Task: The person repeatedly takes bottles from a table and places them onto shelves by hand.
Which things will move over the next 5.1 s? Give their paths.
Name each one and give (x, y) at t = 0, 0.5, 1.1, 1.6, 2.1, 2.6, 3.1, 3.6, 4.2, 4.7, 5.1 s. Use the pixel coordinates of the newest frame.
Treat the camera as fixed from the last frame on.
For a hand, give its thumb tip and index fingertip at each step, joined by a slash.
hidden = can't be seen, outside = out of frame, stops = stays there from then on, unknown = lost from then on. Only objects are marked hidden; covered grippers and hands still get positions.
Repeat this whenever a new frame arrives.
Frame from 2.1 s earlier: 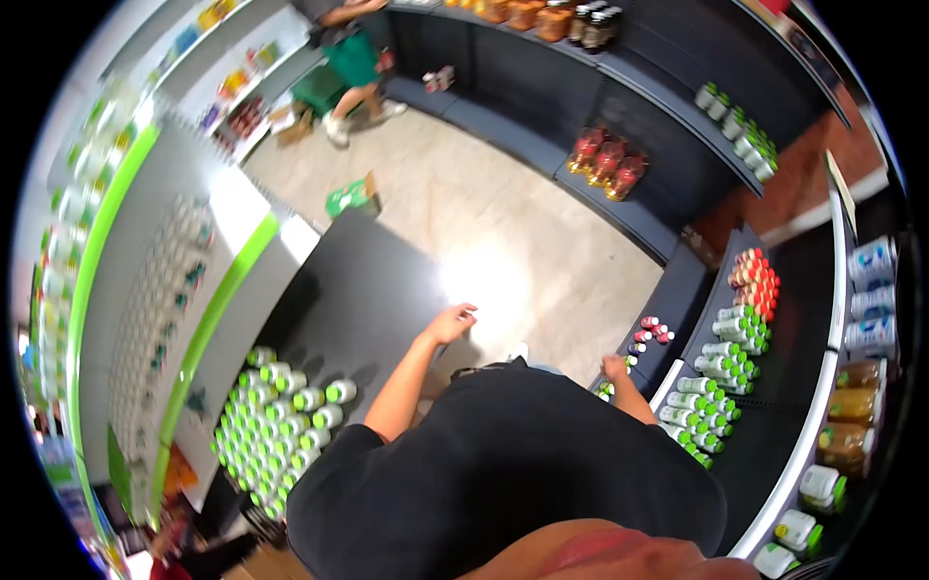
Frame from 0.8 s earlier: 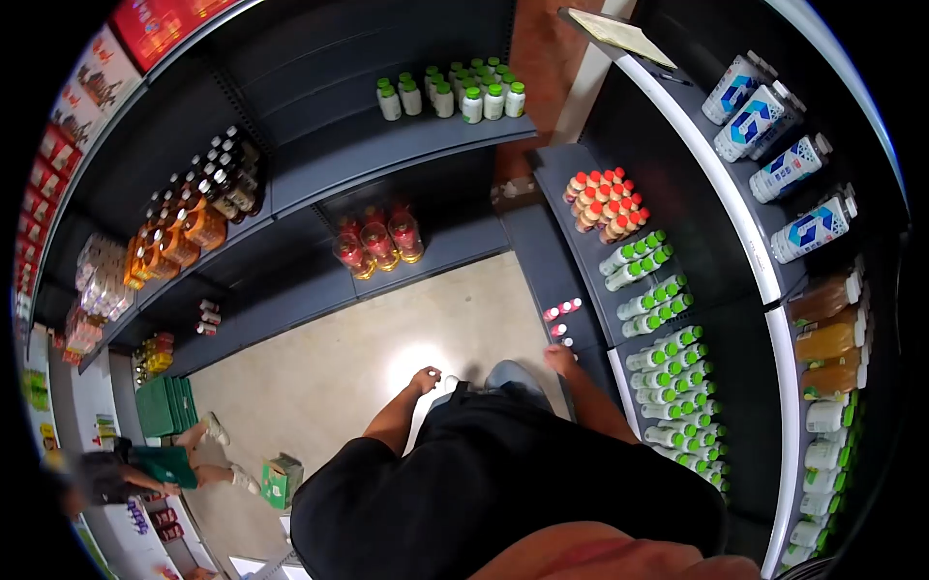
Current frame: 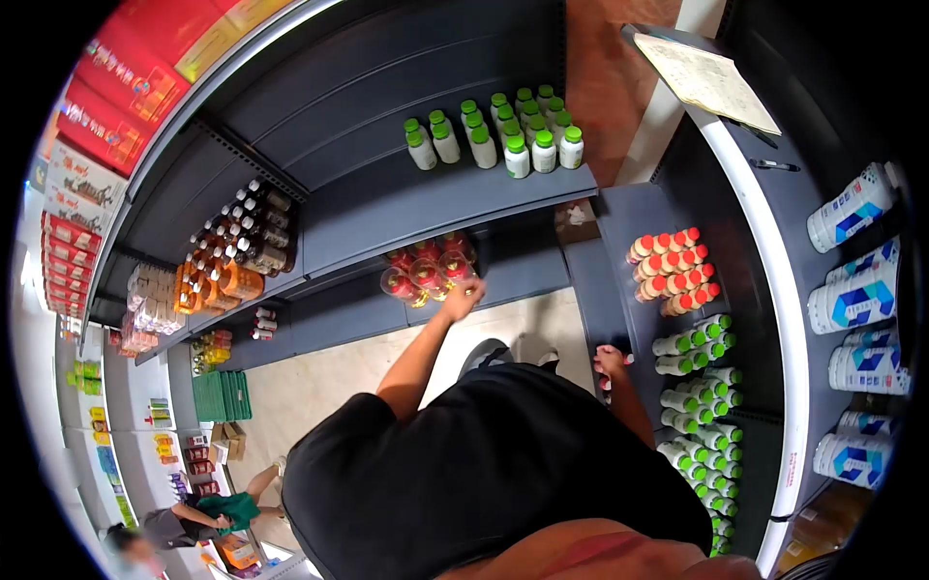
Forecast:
white bottle with green cap: (517, 157) (516, 155) (513, 164) (511, 183) (478, 296) (440, 426) (461, 470) (423, 519) outside outside outside
left hand: (484, 288)/(482, 290) (529, 165)/(505, 153) (516, 175)/(514, 163) (515, 197)/(501, 178) (496, 307)/(473, 301) (460, 434)/(449, 432) (473, 477)/(464, 481) (431, 527)/(428, 526) outside outside outside
right hand: (596, 347)/(594, 347) (592, 340)/(589, 338) (497, 159)/(498, 145) (496, 183)/(502, 170) (463, 297)/(465, 293) (426, 439)/(429, 426) (443, 484)/(447, 472) (402, 531)/(409, 523) outside outside outside

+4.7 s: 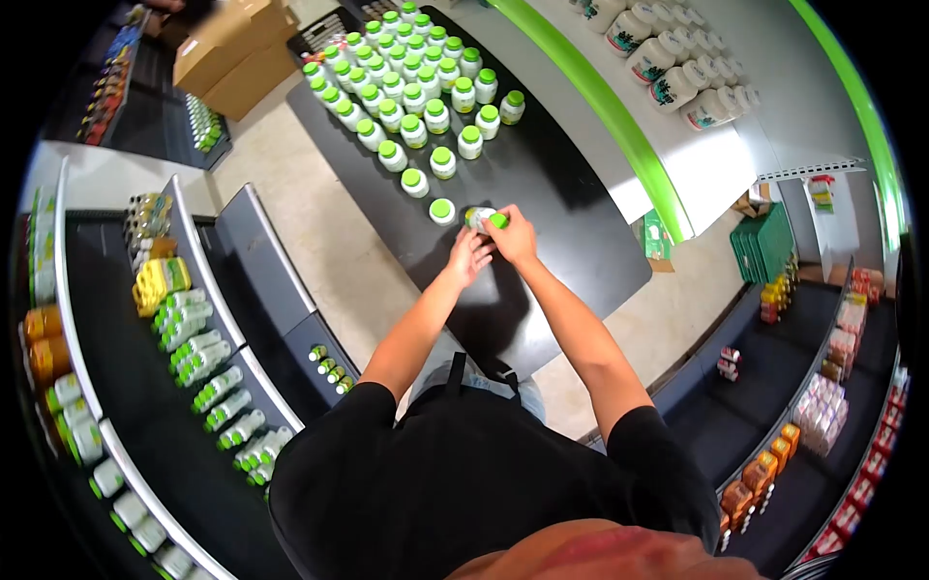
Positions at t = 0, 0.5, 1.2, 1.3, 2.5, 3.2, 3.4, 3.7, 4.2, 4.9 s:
white bottle with green cap: (485, 220) (475, 186) stops
left hand: (474, 229)/(473, 223) (479, 212)/(471, 202) (423, 343)/(425, 343) (412, 364)/(408, 360) (541, 470)/(539, 467) (552, 494)/(550, 491) (546, 509)/(543, 506) (540, 520)/(536, 518) outside outside
right hand: (486, 222)/(503, 218) (476, 178)/(486, 177) (541, 392)/(540, 393) (545, 473)/(545, 471) (438, 499)/(437, 495) (485, 527)/(484, 523) (466, 536)/(465, 531) (442, 531)/(443, 527) (428, 525)/(429, 522) outside

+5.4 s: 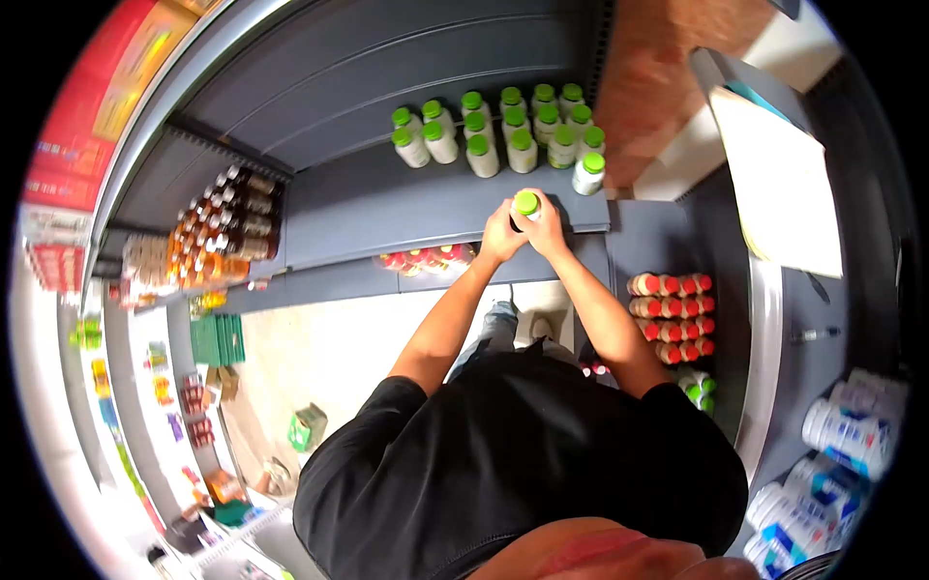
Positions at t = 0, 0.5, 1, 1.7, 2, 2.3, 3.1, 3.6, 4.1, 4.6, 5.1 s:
white bottle with green cap: (525, 209) (478, 371) (407, 422) (362, 461) (333, 464) (336, 468) (342, 548) (354, 572) outside stops
left hand: (535, 226)/(521, 206) (474, 394)/(468, 378) (396, 448)/(399, 439) (349, 477)/(362, 474) (320, 479)/(333, 477) (324, 481)/(335, 480) (334, 554)/(343, 558) (346, 575)/outside (359, 574)/(361, 574) (402, 507)/(403, 503) (337, 476)/(341, 474)
right hand: (513, 211)/(523, 196) (474, 358)/(490, 365) (390, 420)/(409, 422) (342, 469)/(352, 458) (317, 472)/(326, 465) (318, 480)/(326, 475) (334, 558)/(333, 559) outside outside (320, 523)/(323, 526) (317, 512)/(317, 510)

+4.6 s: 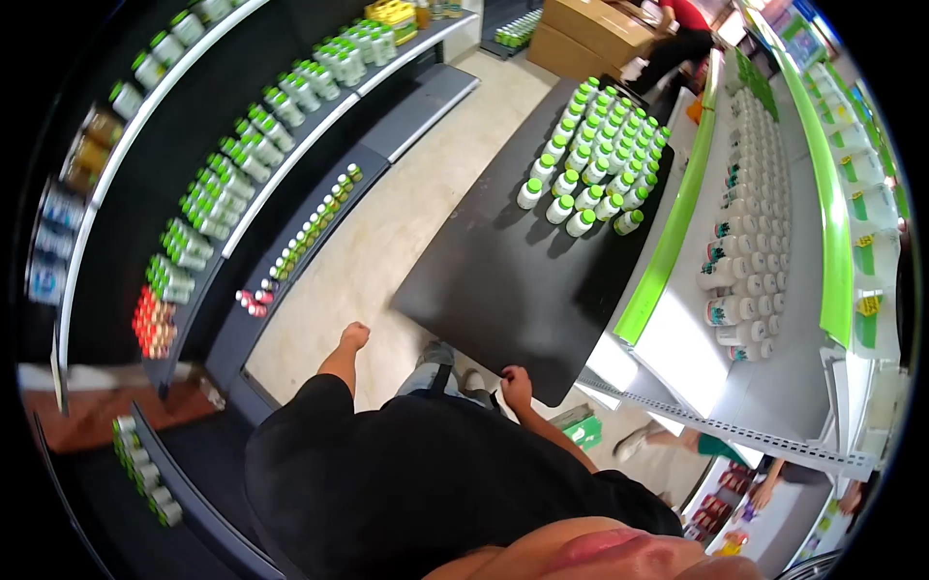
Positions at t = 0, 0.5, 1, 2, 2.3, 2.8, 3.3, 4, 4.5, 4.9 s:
white bottle with green cap: hidden hidden (123, 425) (123, 425) (123, 425) (123, 425) (123, 425) (126, 424) (128, 418) (162, 417)
left hand: (372, 330)/(370, 334) (407, 420)/(410, 416) (344, 486)/(346, 483) (258, 474)/(260, 472) (223, 436)/(226, 434) (164, 424)/(164, 420) (176, 433)/(177, 429) (123, 423)/(123, 435) (124, 414)/(123, 425) (152, 417)/(157, 426)
right hand: (508, 375)/(509, 367) (528, 382)/(528, 384) (409, 423)/(413, 420) (247, 372)/(248, 372) (227, 374)/(231, 373) (137, 403)/(137, 401) (103, 430)/(109, 432) (114, 432)/(109, 428) (116, 424)/(115, 423) (147, 423)/(150, 416)

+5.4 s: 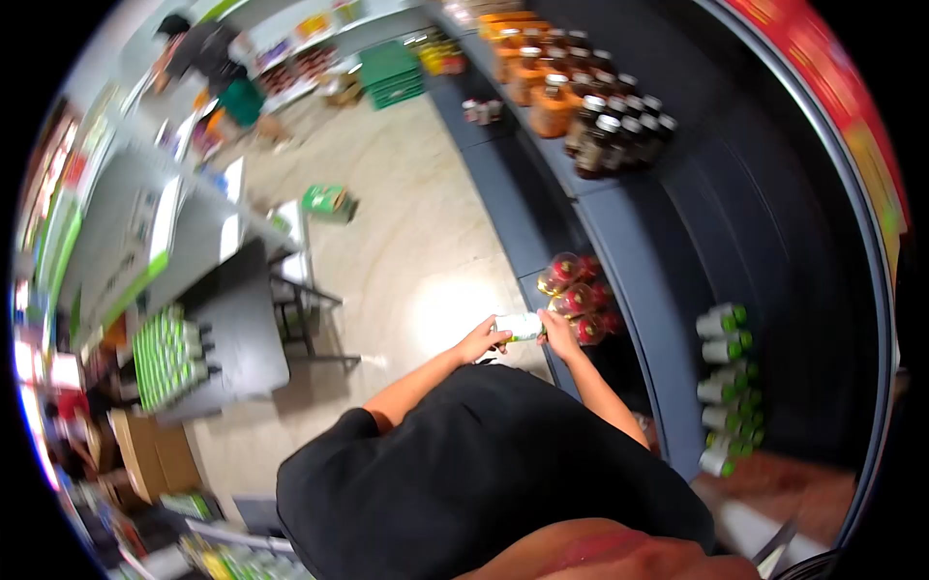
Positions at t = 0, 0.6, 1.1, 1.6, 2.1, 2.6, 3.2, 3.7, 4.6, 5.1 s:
white bottle with green cap: (520, 326) (417, 293) (341, 220) (291, 270) (230, 309) (197, 306) (179, 313) (175, 316) hidden hidden
left hand: (511, 333)/(509, 328) (387, 292)/(410, 296) (317, 227)/(325, 226) (270, 279)/(281, 283) (226, 320)/(237, 321) (194, 305)/(197, 312) (184, 305)/(186, 308) (310, 310)/(317, 311) (240, 57)/(234, 53) outside
right hand: (540, 310)/(536, 325) (419, 268)/(423, 282) (338, 200)/(345, 211) (283, 257)/(287, 259) (217, 296)/(219, 302) (192, 302)/(191, 307) (177, 314)/(176, 313) (181, 312)/(180, 307) (130, 144)/(117, 147) (145, 85)/(141, 98)

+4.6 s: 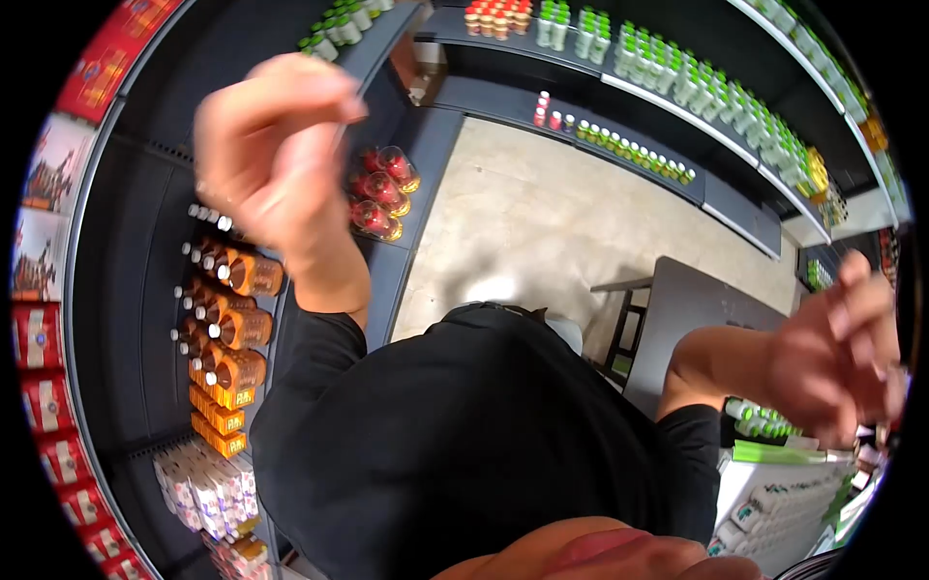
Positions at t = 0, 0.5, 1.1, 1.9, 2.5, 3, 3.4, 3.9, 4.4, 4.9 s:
left hand: (349, 149)/(343, 86) outside/(115, 535) (216, 568)/(173, 489) outside unknown
right hand: (824, 396)/(866, 362) (801, 534)/(820, 473) (813, 545)/(818, 507) unknown

